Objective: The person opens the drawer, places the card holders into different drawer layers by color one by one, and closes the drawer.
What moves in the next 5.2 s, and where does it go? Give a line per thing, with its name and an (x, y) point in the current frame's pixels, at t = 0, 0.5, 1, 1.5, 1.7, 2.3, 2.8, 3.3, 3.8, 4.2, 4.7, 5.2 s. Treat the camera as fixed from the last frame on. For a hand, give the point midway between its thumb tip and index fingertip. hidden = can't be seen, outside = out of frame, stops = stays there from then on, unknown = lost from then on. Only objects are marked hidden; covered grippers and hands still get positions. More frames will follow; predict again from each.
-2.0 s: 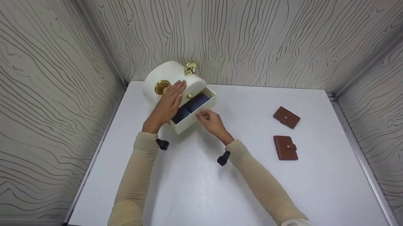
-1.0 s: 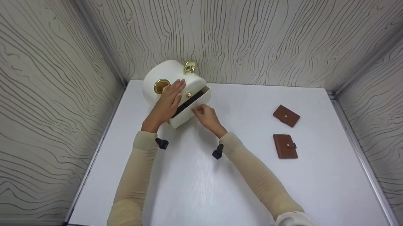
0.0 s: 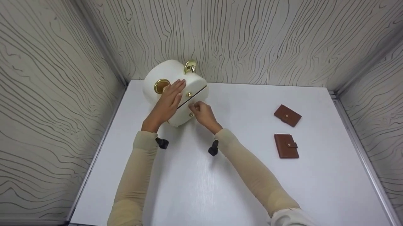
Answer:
right hand: (196, 112) (195, 112) (194, 112) (194, 112) (194, 113) (199, 118) (198, 120) (196, 120) (196, 120) (196, 121) (196, 121) (198, 124)

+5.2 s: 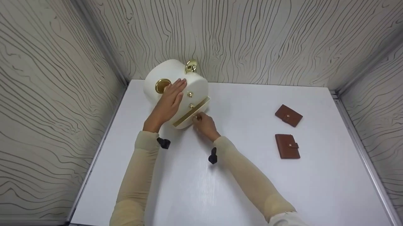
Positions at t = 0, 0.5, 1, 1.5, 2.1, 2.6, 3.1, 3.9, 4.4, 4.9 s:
cream bottom drawer with gold knob: (191, 114) (193, 115) (196, 117) (197, 118) (198, 119) (199, 120) stops
right hand: (199, 124) (203, 127) (207, 130) (209, 132) (212, 134) (213, 136) (215, 137) (217, 140) stops

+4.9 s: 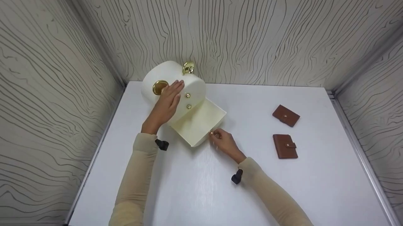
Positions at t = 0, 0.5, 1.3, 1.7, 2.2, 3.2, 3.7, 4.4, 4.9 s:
right hand: (215, 141) (218, 140) (238, 133) (247, 132) (258, 132) (280, 132) (288, 134) (296, 137) (297, 141)

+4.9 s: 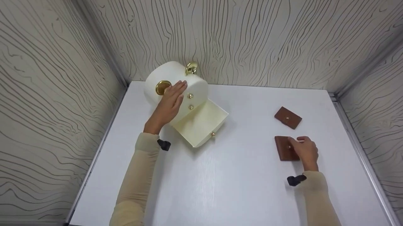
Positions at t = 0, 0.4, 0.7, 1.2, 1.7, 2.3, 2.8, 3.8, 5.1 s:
brown leather card holder: (287, 148) (287, 148) (287, 148) (287, 148) (287, 147) (286, 147) (285, 145) (280, 138) (270, 126)
right hand: (299, 144) (298, 147) (297, 148) (296, 148) (298, 147) (298, 145) (297, 143) (293, 136) (283, 123)

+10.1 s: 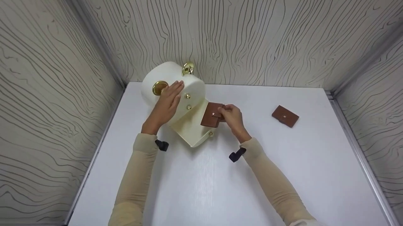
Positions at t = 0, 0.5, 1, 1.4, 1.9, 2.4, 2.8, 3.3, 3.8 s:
brown leather card holder: (212, 115) (208, 116) (206, 118) (207, 119) (195, 125) stops
right hand: (225, 113) (220, 115) (217, 118) (216, 119) (218, 119) (222, 117) (230, 112) (248, 107) (265, 106)

